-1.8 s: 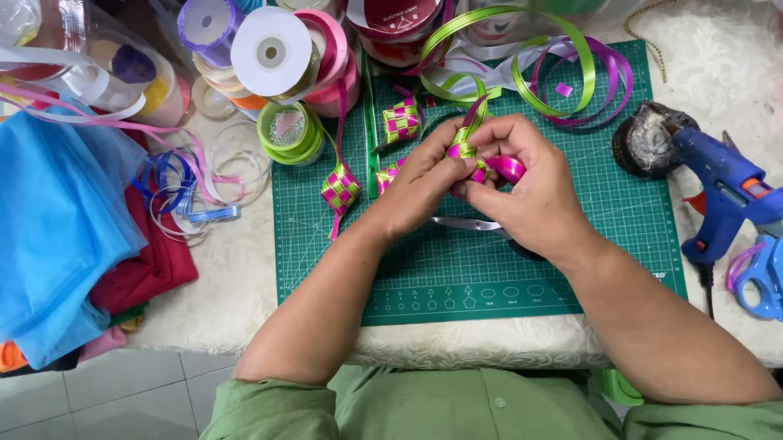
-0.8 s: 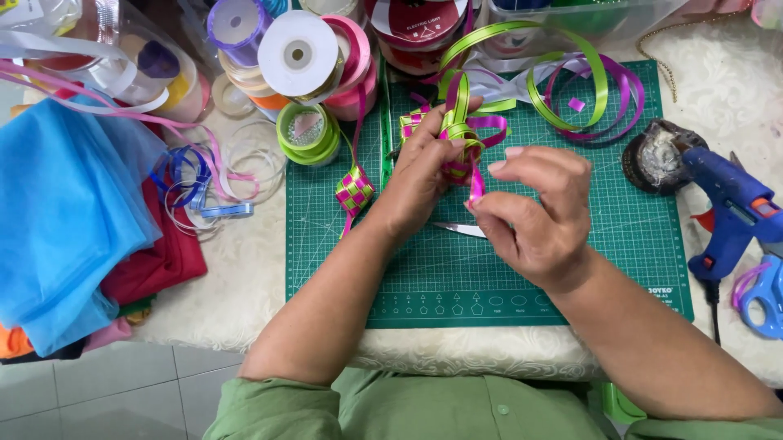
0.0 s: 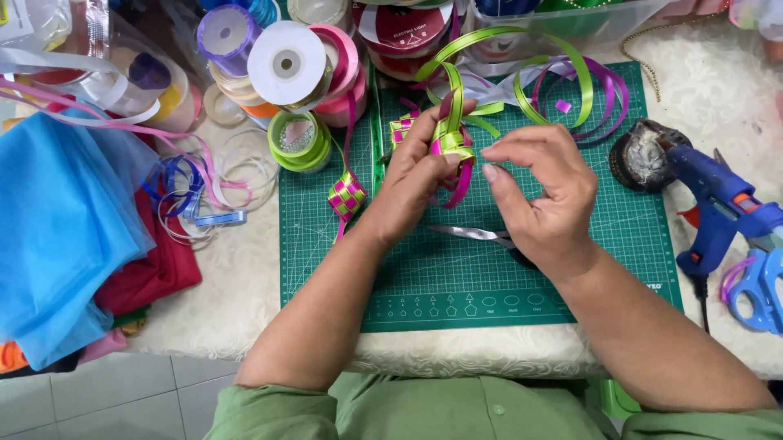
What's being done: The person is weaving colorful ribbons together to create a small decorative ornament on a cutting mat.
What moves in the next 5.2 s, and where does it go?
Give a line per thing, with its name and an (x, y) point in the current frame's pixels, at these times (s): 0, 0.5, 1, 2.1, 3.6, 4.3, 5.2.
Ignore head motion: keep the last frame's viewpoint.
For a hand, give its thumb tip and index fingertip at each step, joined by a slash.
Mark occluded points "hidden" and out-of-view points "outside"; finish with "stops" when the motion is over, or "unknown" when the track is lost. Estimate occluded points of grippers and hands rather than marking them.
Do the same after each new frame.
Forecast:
pink and green woven ribbon ornament: (453, 149) (462, 163) (461, 162) (456, 155) (438, 150) (445, 154) (457, 153)
left hand: (454, 167)/(466, 103) (452, 142)/(468, 126) (439, 131)/(473, 121) (456, 135)/(473, 123) (420, 119)/(446, 136) (430, 124)/(456, 146) (437, 126)/(452, 120)
right hand: (492, 160)/(485, 154) (476, 191)/(459, 197) (474, 178)/(469, 179) (463, 182)/(460, 168) (454, 186)/(448, 179) (472, 168)/(470, 148) (472, 171)/(486, 161)

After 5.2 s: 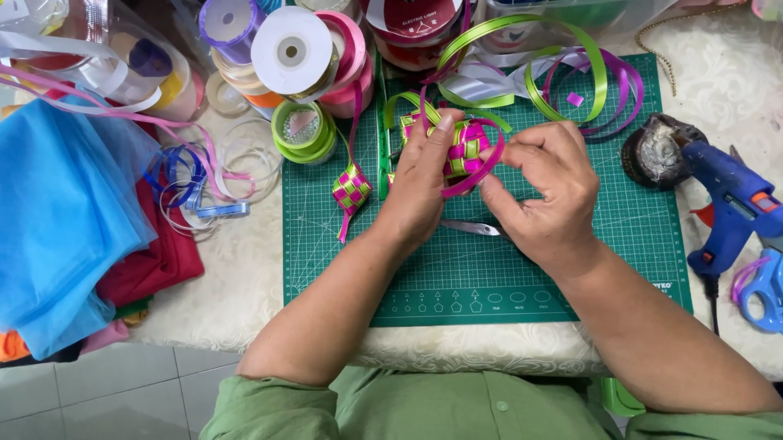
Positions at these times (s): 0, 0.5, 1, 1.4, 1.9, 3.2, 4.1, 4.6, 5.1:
pink and green woven ribbon ornament: (466, 148) (484, 128) (479, 132) (475, 129) (473, 131) (486, 149) (486, 146) (494, 137) (500, 132)
left hand: (447, 120)/(462, 113) (484, 159)/(395, 59) (492, 159)/(478, 102) (490, 156)/(473, 93) (486, 152)/(472, 95) (495, 176)/(496, 113) (498, 172)/(496, 106) (496, 164)/(491, 96) (494, 160)/(485, 105)
right hand: (482, 166)/(497, 156) (506, 147)/(518, 133) (501, 149)/(513, 140) (498, 154)/(507, 138) (490, 158)/(504, 145) (509, 153)/(503, 157) (518, 150)/(508, 158) (519, 146)/(511, 155) (522, 140)/(515, 151)

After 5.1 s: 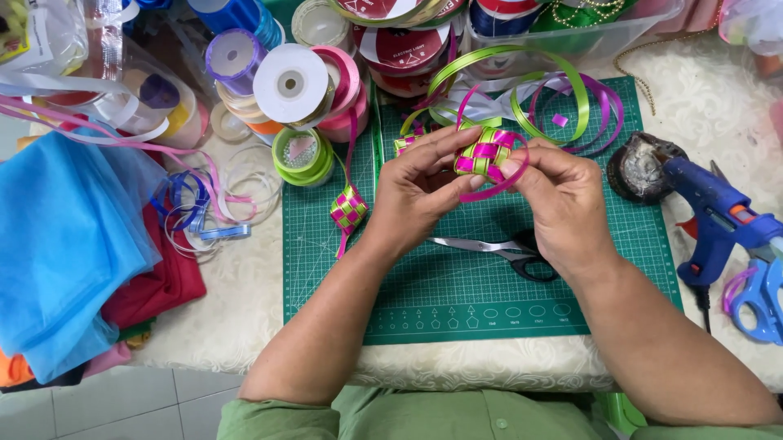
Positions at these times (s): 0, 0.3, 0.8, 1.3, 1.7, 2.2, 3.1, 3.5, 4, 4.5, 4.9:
pink and green woven ribbon ornament: (486, 153) (487, 153) (484, 154) (482, 152) (477, 155) (474, 156) (468, 156) stops
left hand: (481, 179)/(471, 129) (482, 179)/(468, 126) (480, 179)/(469, 129) (482, 182)/(470, 131) (485, 179)/(471, 133) (480, 177)/(469, 137) (465, 171)/(460, 135) (468, 172)/(463, 135) (465, 164)/(455, 128) (473, 167)/(459, 131) (475, 166)/(459, 130)
right hand: (507, 160)/(501, 170) (503, 160)/(496, 167) (501, 156)/(493, 166) (501, 154)/(493, 165) (491, 159)/(484, 169) (491, 160)/(482, 170) (487, 165)/(481, 176) (494, 166)/(496, 180) (490, 163)/(484, 170) (480, 188)/(484, 179) (480, 173)/(488, 159)

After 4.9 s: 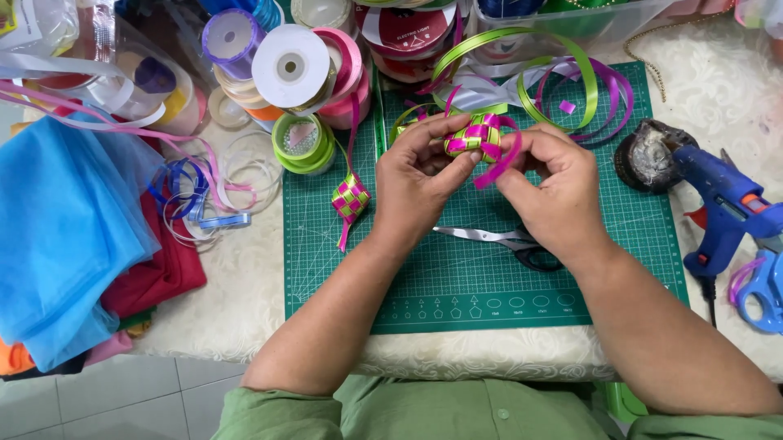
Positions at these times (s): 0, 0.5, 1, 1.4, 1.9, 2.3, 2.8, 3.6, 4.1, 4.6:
pink and green woven ribbon ornament: (476, 138) (479, 138) (480, 138) (483, 140) (482, 143) (460, 161) (457, 161) (446, 149) (447, 152) (443, 160)
left hand: (481, 155)/(465, 117) (481, 158)/(465, 119) (477, 158)/(463, 121) (481, 162)/(467, 123) (475, 158)/(441, 79) (485, 189)/(447, 88) (485, 166)/(446, 87) (469, 144)/(414, 85) (473, 148)/(414, 86) (452, 142)/(407, 92)
right hand: (487, 161)/(495, 148) (507, 149)/(497, 144) (506, 153)/(498, 149) (508, 153)/(502, 154) (500, 164)/(502, 161) (478, 192)/(495, 202) (469, 190)/(480, 200) (481, 173)/(484, 165) (474, 171)/(483, 176) (469, 192)/(481, 193)

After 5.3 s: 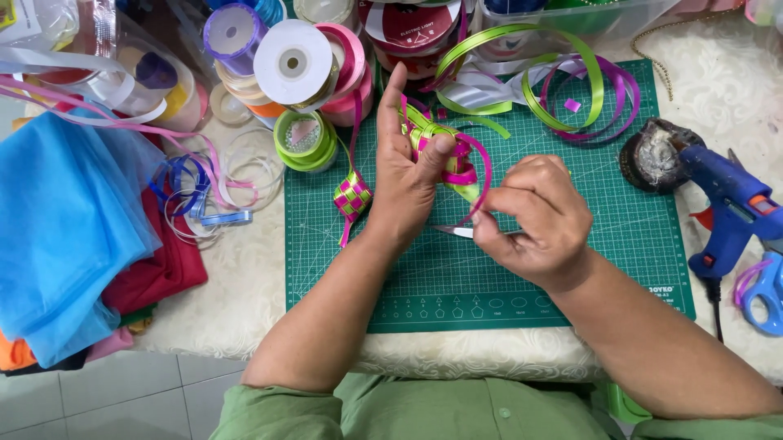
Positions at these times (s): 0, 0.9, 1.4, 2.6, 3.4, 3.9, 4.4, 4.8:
pink and green woven ribbon ornament: (443, 153) (450, 161) (457, 165) (462, 182) (453, 174) (456, 178) (453, 191) (457, 193)
left hand: (452, 134)/(402, 69) (462, 139)/(465, 128) (469, 145)/(468, 136) (486, 170)/(486, 157) (469, 148)/(474, 145) (474, 153)/(473, 161) (478, 167)/(475, 178) (484, 177)/(479, 182)
right hand: (477, 205)/(482, 206) (489, 184)/(473, 160) (482, 172)/(474, 160) (475, 220)/(482, 199) (494, 183)/(508, 170) (505, 224)/(503, 225) (504, 196)/(499, 188) (496, 210)/(488, 204)

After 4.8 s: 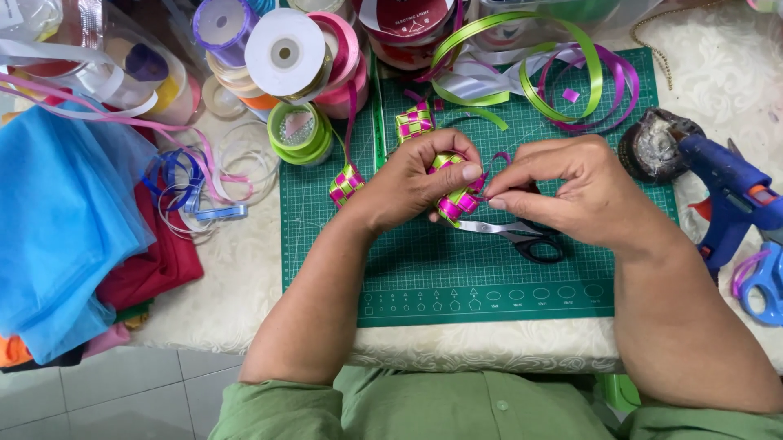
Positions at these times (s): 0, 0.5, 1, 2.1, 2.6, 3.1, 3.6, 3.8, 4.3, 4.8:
left hand: (481, 168)/(476, 174) (481, 182)/(478, 176) (479, 176)/(475, 172) (475, 164)/(474, 160) (475, 174)/(474, 167) (478, 164)/(474, 153) (480, 166)/(473, 153) (484, 171)/(478, 157) (478, 202)/(476, 156) (464, 203)/(472, 157)
right hand: (493, 202)/(485, 196) (488, 214)/(477, 212) (474, 212)/(465, 212) (468, 200)/(463, 195) (471, 203)/(463, 217) (467, 201)/(472, 206) (476, 213)/(474, 201) (475, 217)/(469, 212) (473, 209)/(469, 204) (472, 212)/(468, 204)

